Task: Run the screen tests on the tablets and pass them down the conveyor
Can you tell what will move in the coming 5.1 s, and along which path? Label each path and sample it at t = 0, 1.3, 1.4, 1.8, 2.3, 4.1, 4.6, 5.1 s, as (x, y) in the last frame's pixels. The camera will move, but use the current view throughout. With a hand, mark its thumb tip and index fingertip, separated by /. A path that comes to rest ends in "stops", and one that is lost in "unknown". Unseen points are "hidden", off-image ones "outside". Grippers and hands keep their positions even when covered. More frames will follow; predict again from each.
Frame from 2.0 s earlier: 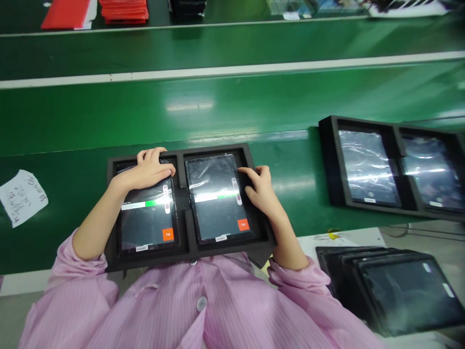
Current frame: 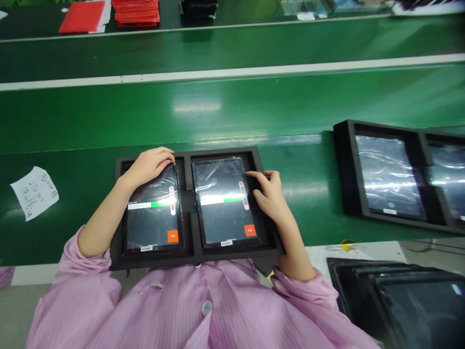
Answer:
black foam tray holding two tablets: (190, 206) (190, 206) (190, 206) (190, 206) (190, 206) (245, 196) (371, 222) outside
left hand: (169, 160)/(174, 164) (167, 160)/(175, 164) (166, 161)/(174, 164) (158, 155)/(160, 154) (125, 235)/(106, 212) unknown
right hand: (255, 191)/(246, 174) (255, 192)/(246, 174) (255, 192)/(246, 174) (255, 191)/(245, 174) (237, 225)/(229, 211) (260, 232)/(264, 214) outside outside

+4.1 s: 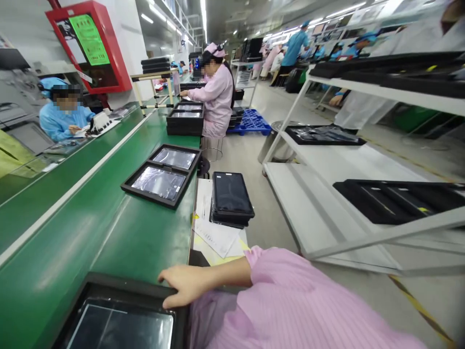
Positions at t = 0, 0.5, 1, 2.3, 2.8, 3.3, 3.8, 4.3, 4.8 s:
black foam tray holding two tablets: (120, 325) (134, 265) (167, 170) stops
right hand: (163, 318)/(158, 288) (208, 196)/(195, 189) (198, 145)/(199, 145) (234, 173)/(233, 185) (232, 177)/(235, 183) unknown

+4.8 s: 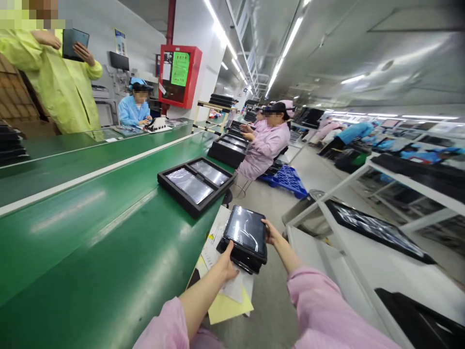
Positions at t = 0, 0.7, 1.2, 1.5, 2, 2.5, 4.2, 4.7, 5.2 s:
stack of black tablets: (245, 237) (247, 249) (88, 314) outside outside outside outside hidden hidden
left hand: (232, 239)/(236, 246) (229, 292)/(232, 275) (9, 327)/(11, 320) outside unknown
right hand: (259, 218)/(257, 225) (264, 213)/(261, 209) (150, 282)/(151, 265) (149, 260)/(155, 266) (53, 317)/(81, 294) (25, 290)/(35, 293) (29, 325)/(43, 332) unknown

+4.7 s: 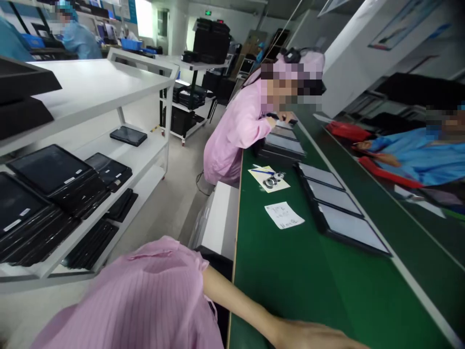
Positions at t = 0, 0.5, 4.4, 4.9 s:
stack of black tablets: (283, 323) (238, 239) hidden hidden
right hand: (281, 308)/(286, 286) (251, 251)/(249, 244) (242, 281)/(231, 261) (241, 281)/(235, 257)

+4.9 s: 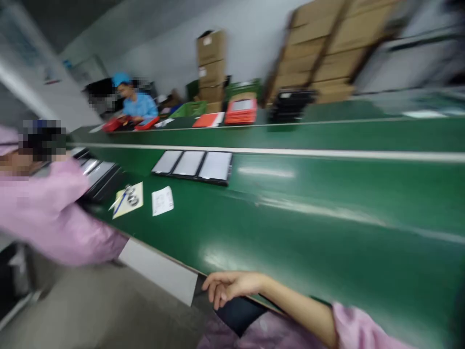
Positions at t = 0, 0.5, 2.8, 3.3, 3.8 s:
right hand: (222, 302)/(201, 290) outside unknown

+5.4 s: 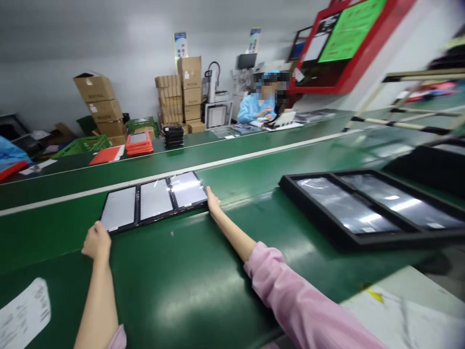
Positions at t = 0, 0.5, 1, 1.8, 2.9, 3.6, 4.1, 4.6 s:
row of three tablets: (155, 200) (159, 219) (197, 301) (200, 307) stops
left hand: (96, 223)/(95, 226) (95, 232)/(99, 219) outside outside outside/(130, 346) outside (138, 308)/(128, 293) (160, 303)/(150, 286)

